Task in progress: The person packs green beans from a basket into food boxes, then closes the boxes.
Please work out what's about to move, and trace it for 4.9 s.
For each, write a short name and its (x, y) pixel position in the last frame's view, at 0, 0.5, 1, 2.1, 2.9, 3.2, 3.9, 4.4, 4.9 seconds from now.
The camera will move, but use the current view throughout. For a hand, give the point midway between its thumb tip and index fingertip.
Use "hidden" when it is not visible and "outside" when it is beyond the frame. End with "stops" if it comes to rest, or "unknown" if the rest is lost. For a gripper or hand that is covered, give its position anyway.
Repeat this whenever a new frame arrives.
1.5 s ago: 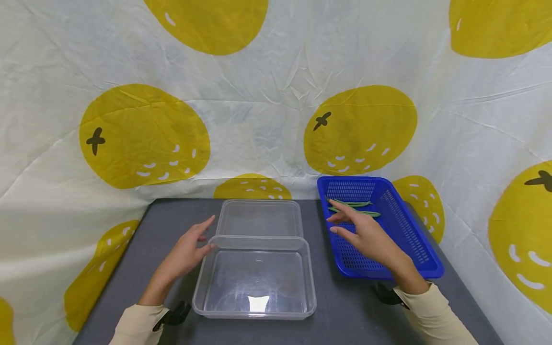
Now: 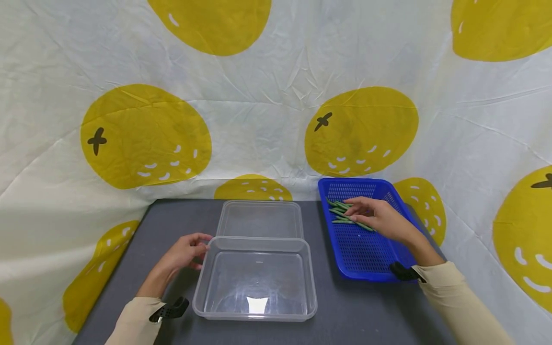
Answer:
green bean: hidden (355, 214) (355, 214) (352, 213) (354, 212) (354, 209) (351, 204) (341, 209) (326, 212)
right hand: (354, 212) (359, 212) (361, 215) (360, 218) (364, 214) (365, 209) (360, 207) (347, 211) (335, 216)

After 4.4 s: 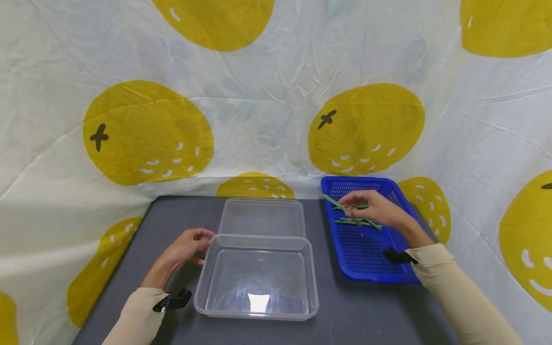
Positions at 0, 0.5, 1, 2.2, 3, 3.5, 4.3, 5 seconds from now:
green bean: (344, 209) (329, 212) (318, 221) (286, 243) (274, 258) (268, 282) stops
right hand: (350, 211) (338, 216) (325, 224) (296, 247) (286, 265) (292, 260) (321, 236) (344, 212)

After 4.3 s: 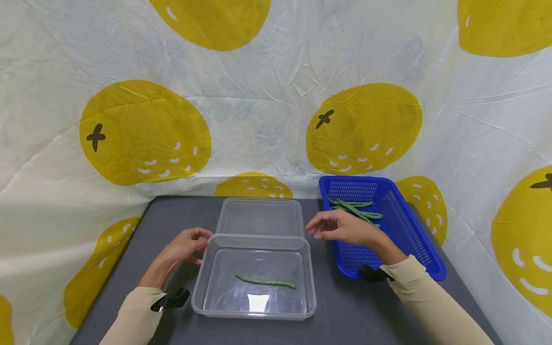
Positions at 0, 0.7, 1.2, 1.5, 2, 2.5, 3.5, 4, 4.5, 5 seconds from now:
right hand: (318, 234) (341, 210) (352, 208) (356, 207) (361, 210) (364, 214) (366, 218) (361, 213) (358, 210) (353, 208)

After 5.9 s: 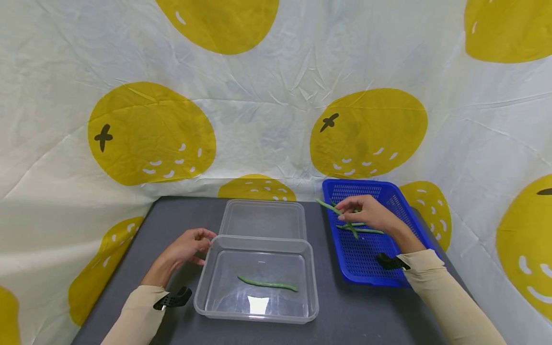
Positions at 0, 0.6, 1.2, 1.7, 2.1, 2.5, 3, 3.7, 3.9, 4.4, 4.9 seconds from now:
green bean: (343, 216) (335, 218) (326, 223) (316, 229) (311, 233) (305, 238) (298, 245) (282, 258) (275, 278) stops
right hand: (346, 216) (338, 219) (329, 224) (319, 231) (314, 235) (308, 240) (300, 247) (288, 260) (287, 261) (295, 257) (301, 255)

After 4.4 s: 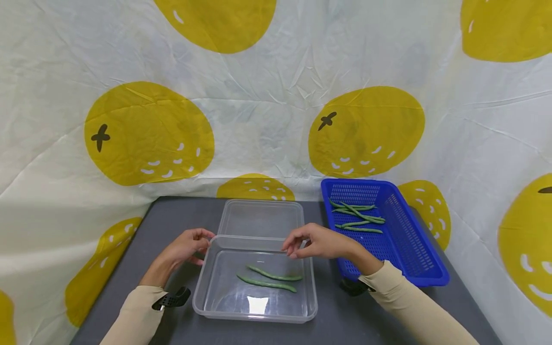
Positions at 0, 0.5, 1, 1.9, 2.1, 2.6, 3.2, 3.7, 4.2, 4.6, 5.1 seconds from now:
right hand: (293, 256) (299, 254) (309, 246) (335, 227) (340, 225) (349, 224) (361, 226) (363, 230) (368, 233) (371, 240) (373, 235)

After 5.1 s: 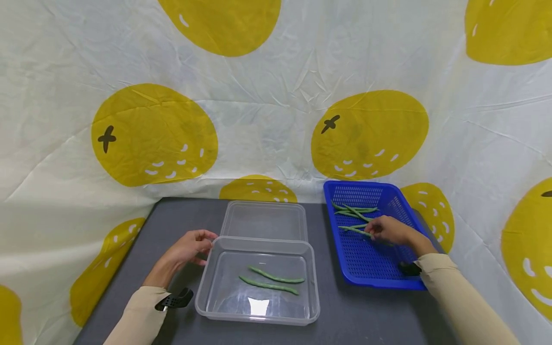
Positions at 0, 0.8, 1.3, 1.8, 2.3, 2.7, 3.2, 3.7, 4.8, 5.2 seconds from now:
green bean: (364, 233) (361, 226) (351, 227) (340, 231) (333, 235) (323, 237) (311, 245) (292, 254) (272, 284) (272, 284)
right hand: (375, 238) (372, 232) (361, 234) (349, 236) (340, 240) (332, 242) (319, 249) (301, 260) (294, 261) (311, 249)

